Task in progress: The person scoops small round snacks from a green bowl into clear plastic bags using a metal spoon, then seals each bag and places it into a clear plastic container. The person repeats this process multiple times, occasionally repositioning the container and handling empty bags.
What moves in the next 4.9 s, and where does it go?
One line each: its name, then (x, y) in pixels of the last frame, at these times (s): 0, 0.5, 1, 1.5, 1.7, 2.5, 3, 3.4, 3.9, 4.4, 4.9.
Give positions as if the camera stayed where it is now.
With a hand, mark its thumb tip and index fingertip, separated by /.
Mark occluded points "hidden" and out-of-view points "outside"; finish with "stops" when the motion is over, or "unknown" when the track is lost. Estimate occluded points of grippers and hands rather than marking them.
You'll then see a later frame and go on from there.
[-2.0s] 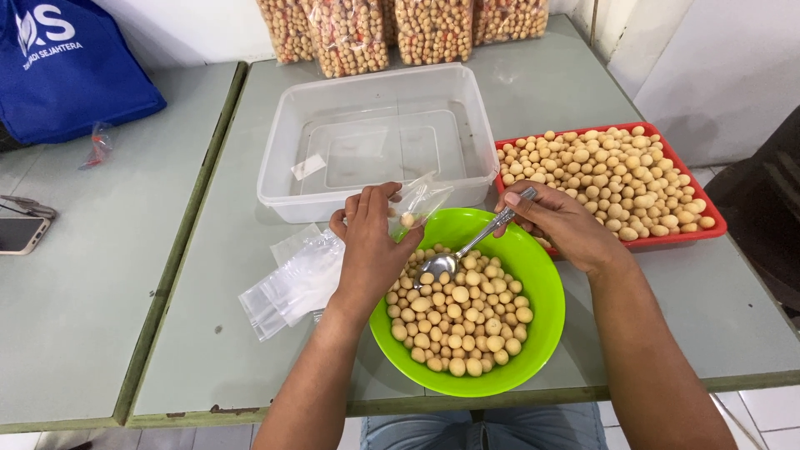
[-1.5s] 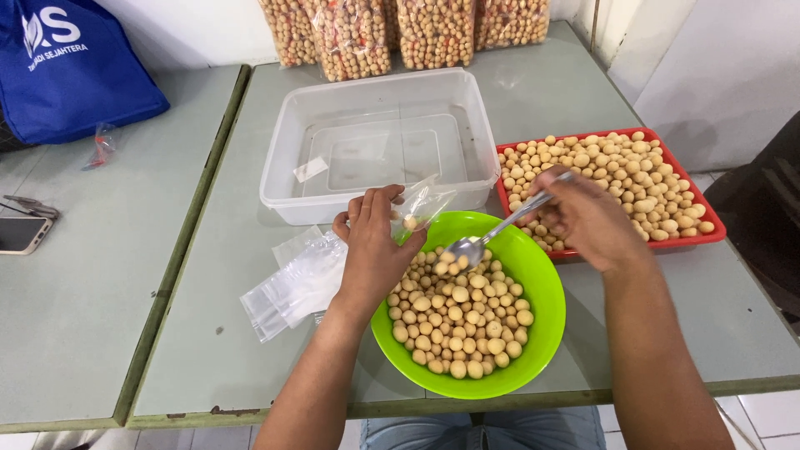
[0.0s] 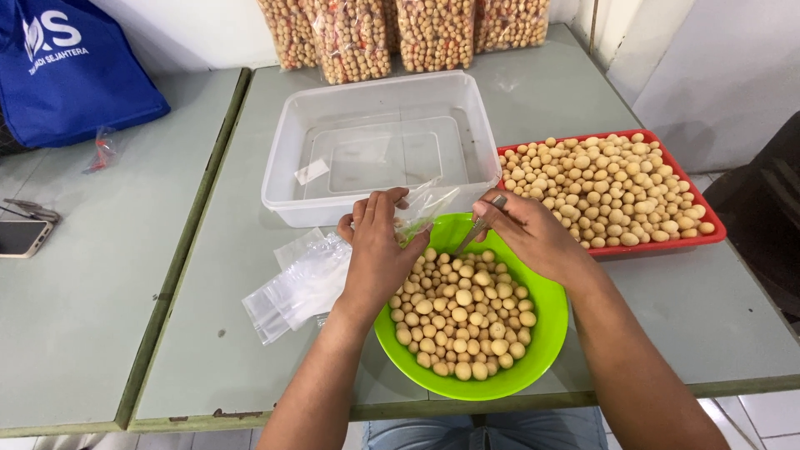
metal spoon: (474, 234) (494, 218) (499, 231) (483, 239) (486, 233) (509, 234) (512, 238) (475, 253) (530, 214) (497, 226) (502, 224)
right hand: (483, 207)/(471, 216) (539, 173)/(519, 191) (503, 195)/(494, 217) (505, 194)/(490, 212) (527, 180)/(506, 200) (540, 192)/(526, 205) (524, 205)/(523, 225) (483, 217)/(477, 235) (562, 188)/(545, 199) (517, 188)/(506, 204) (532, 177)/(524, 193)

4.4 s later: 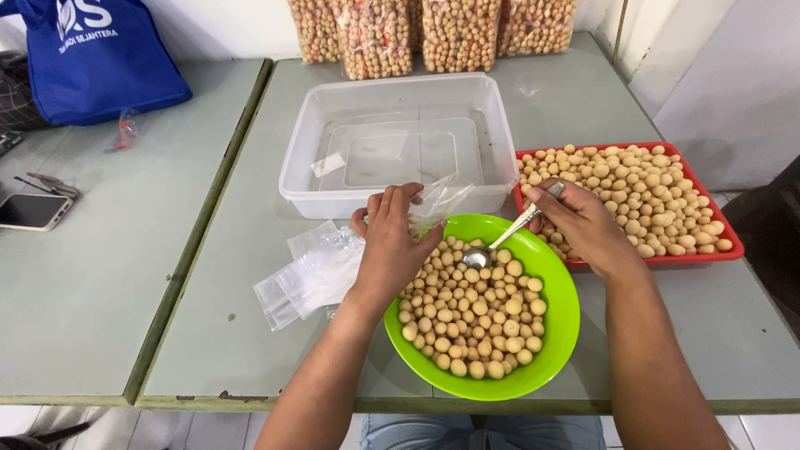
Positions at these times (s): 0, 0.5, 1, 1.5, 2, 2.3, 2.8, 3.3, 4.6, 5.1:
metal spoon: (512, 229) (517, 228) (554, 211) (583, 208) (596, 203) (573, 189) (657, 162) (511, 217) (575, 200) (564, 157)
small clear plastic bag with snacks: (435, 207) (436, 209) (445, 214) (447, 257) (453, 228) (452, 229) (449, 222) (443, 215) stops
left hand: (440, 232)/(421, 194) (440, 234)/(422, 194) (450, 238)/(434, 196) (466, 272)/(445, 222) (453, 253)/(442, 201) (457, 255)/(446, 203) (457, 242)/(443, 203) (454, 239)/(430, 210) (451, 236)/(433, 195) (453, 237)/(435, 197)
right hand: (535, 192)/(523, 207) (551, 182)/(542, 198) (600, 162)/(593, 170) (639, 153)/(634, 163) (668, 148)/(668, 165) (654, 140)/(643, 154) (766, 135)/(747, 145) (538, 183)/(521, 200) (633, 150)/(628, 154) (634, 99)/(628, 118)

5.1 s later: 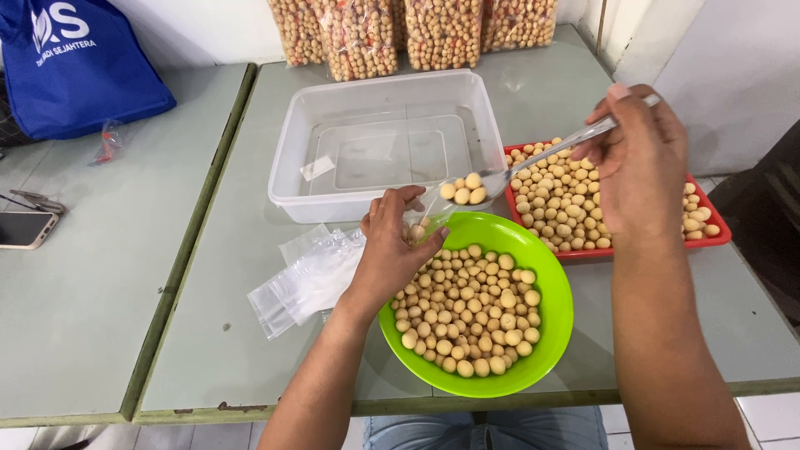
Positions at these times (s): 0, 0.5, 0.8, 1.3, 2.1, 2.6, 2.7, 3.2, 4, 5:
metal spoon: (550, 151) (572, 173) (594, 181) (494, 228) (502, 224) (585, 166) (574, 158) (637, 164) (493, 228) (514, 216)
right hand: (616, 91)/(611, 110) (649, 157)/(648, 159) (658, 136)/(631, 151) (510, 199)/(502, 221) (543, 176)/(528, 197) (668, 108)/(653, 121) (654, 98)/(639, 109) (724, 123)/(690, 136) (516, 192)/(503, 212) (557, 175)/(543, 194)

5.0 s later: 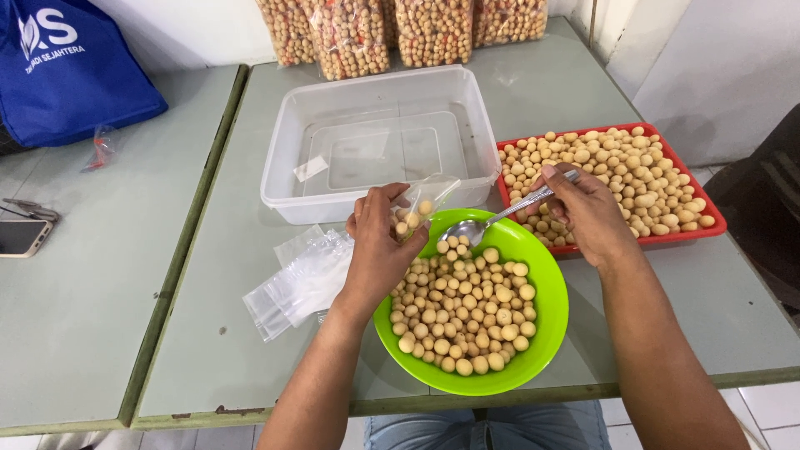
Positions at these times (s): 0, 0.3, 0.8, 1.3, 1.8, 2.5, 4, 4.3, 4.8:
metal spoon: (506, 211) (511, 210) (577, 160) (556, 156) (510, 223) (497, 228) (541, 212) (570, 156) (521, 172)
right hand: (549, 168)/(536, 188) (552, 164)/(540, 185) (644, 106)/(634, 127) (621, 107)/(609, 123) (522, 197)/(513, 202) (530, 183)/(518, 208) (585, 159)/(577, 169) (648, 96)/(635, 120) (569, 139)/(563, 154)

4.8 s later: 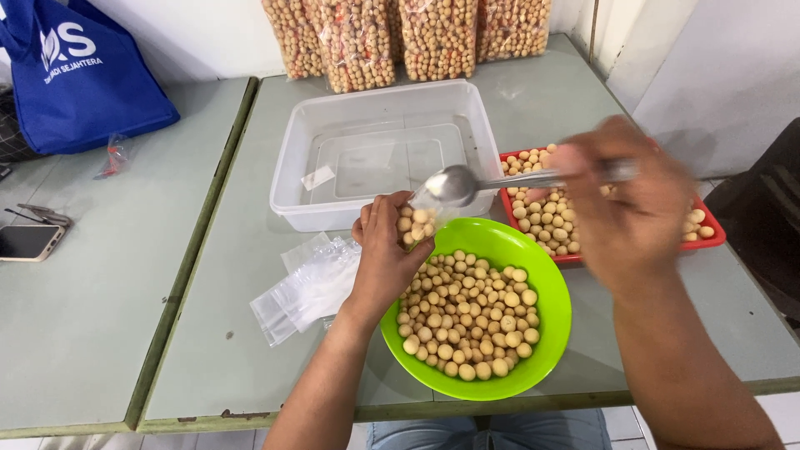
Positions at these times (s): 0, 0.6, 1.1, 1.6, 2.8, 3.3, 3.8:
metal spoon: (525, 180) (516, 236) (514, 230) (516, 232) (568, 193) (501, 243) (498, 262)
small clear plastic bag with snacks: (421, 220) (420, 218) (420, 217) (420, 216) (413, 214) (399, 228) (423, 246)
left hand: (428, 244)/(413, 200) (428, 238)/(411, 198) (427, 240)/(410, 198) (428, 240)/(411, 200) (427, 231)/(404, 197) (408, 237)/(414, 191) (434, 247)/(437, 223)
right hand: (569, 149)/(564, 164) (530, 202)/(527, 218) (550, 188)/(534, 214) (562, 184)/(547, 211) (636, 139)/(614, 156) (534, 209)/(539, 220) (470, 278)/(459, 245)

